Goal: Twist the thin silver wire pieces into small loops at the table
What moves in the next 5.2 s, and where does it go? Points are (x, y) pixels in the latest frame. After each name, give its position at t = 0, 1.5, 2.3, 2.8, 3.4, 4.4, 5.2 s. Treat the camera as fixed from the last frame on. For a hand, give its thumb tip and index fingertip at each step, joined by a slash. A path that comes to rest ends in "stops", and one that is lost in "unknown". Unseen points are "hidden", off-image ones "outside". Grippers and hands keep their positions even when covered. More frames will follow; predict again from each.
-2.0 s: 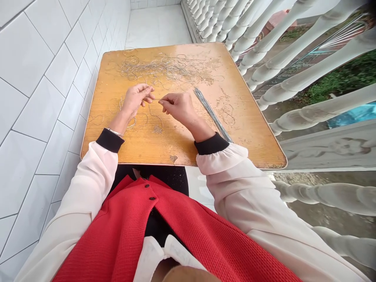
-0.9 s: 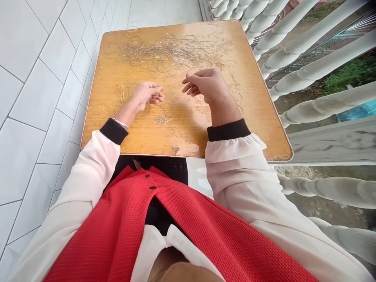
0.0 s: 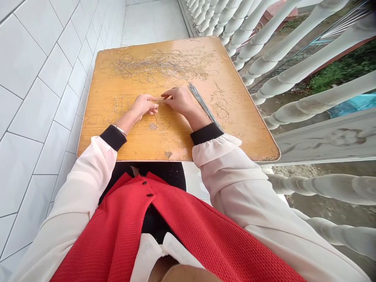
thin silver wire piece: (160, 100) (163, 100) (163, 103) (165, 96) (164, 93) (167, 106) (156, 100)
left hand: (157, 106)/(158, 101) (161, 103)/(162, 103) (159, 100)/(159, 101) (161, 98)/(161, 99) (160, 94)/(162, 97) (157, 91)/(160, 94) (152, 81)/(153, 85)
right hand: (161, 102)/(161, 100) (167, 91)/(167, 94) (176, 86)/(174, 89) (165, 91)/(166, 92) (167, 88)/(164, 93) (172, 81)/(170, 85) (158, 93)/(162, 101)

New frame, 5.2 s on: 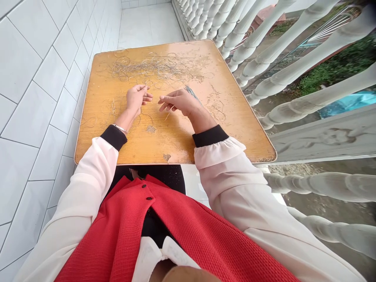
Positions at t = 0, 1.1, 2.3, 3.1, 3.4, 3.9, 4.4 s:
thin silver wire piece: (153, 102) (146, 103) (155, 105) (161, 102) stops
left hand: (148, 83)/(150, 88) (148, 71)/(151, 74) (156, 89)/(158, 91) (162, 90)/(163, 92) stops
right hand: (155, 95)/(159, 103) (163, 100)/(164, 100) (164, 116)/(160, 115) (163, 105)/(162, 104) (163, 107)/(160, 107) (162, 107)/(160, 105) (163, 104)/(159, 108)

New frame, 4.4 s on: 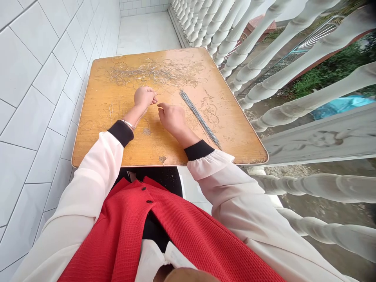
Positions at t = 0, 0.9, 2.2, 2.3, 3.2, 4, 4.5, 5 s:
thin silver wire piece: (156, 105) (154, 108) (162, 96) (163, 97) (159, 110) (151, 107) (152, 110) (151, 112)
left hand: (156, 95)/(157, 97) (156, 93)/(157, 96) (158, 100)/(159, 102) (159, 100)/(159, 102) (153, 100)/(154, 103) (148, 90)/(150, 93) (151, 91)/(154, 93) (154, 99)/(157, 99)

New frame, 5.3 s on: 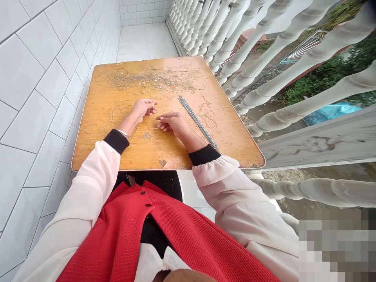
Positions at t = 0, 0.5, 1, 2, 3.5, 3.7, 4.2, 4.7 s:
thin silver wire piece: (152, 117) (159, 111) (163, 108) (162, 111) (162, 117) stops
left hand: (154, 104)/(156, 105) (155, 108)/(157, 110) (159, 106)/(160, 110) (157, 106)/(158, 109) (163, 106)/(164, 111) (163, 106)/(166, 109) (167, 109)/(167, 110) (163, 113)/(165, 110)
right hand: (159, 120)/(156, 120) (165, 101)/(164, 100) (167, 103)/(162, 106) (167, 105)/(164, 103) (165, 99)/(162, 103) (165, 99)/(163, 103) (166, 98)/(164, 101) (168, 98)/(162, 98)

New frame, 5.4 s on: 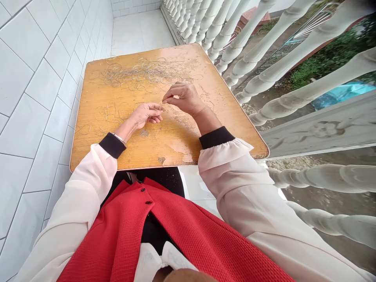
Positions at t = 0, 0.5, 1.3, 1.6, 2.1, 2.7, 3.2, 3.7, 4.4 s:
thin silver wire piece: (163, 108) (165, 108) (163, 111) (162, 110) (160, 111) (154, 112) (144, 110) (154, 108) (155, 108)
left hand: (163, 112)/(162, 111) (163, 113)/(166, 113) (159, 112)/(163, 110) (157, 112)/(163, 110) (154, 102)/(154, 104) (152, 99)/(152, 102) (143, 92)/(145, 97) (148, 99)/(149, 104) (151, 106)/(150, 109)
right hand: (161, 100)/(163, 104) (160, 99)/(166, 99) (159, 96)/(166, 99) (161, 94)/(165, 98) (162, 86)/(163, 96) (149, 111)/(155, 114) (151, 115)/(152, 115) (158, 105)/(157, 111) (157, 102)/(156, 106)

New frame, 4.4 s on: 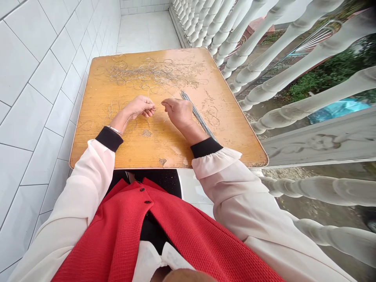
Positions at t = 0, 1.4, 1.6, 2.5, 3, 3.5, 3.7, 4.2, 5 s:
thin silver wire piece: (159, 108) (157, 108) (157, 112) (164, 110) (167, 108) (166, 113) (163, 110) (163, 110) (152, 112)
left hand: (155, 106)/(154, 109) (153, 105)/(152, 108) (155, 109)/(154, 112) (160, 116)/(159, 118) (162, 111)/(164, 114) (163, 109)/(162, 112) (160, 108)/(159, 111) (160, 109)/(159, 112) (148, 100)/(148, 104)
right hand: (161, 102)/(160, 106) (159, 104)/(160, 105) (166, 89)/(166, 92) (167, 96)/(168, 99) (168, 97)/(167, 102) unknown

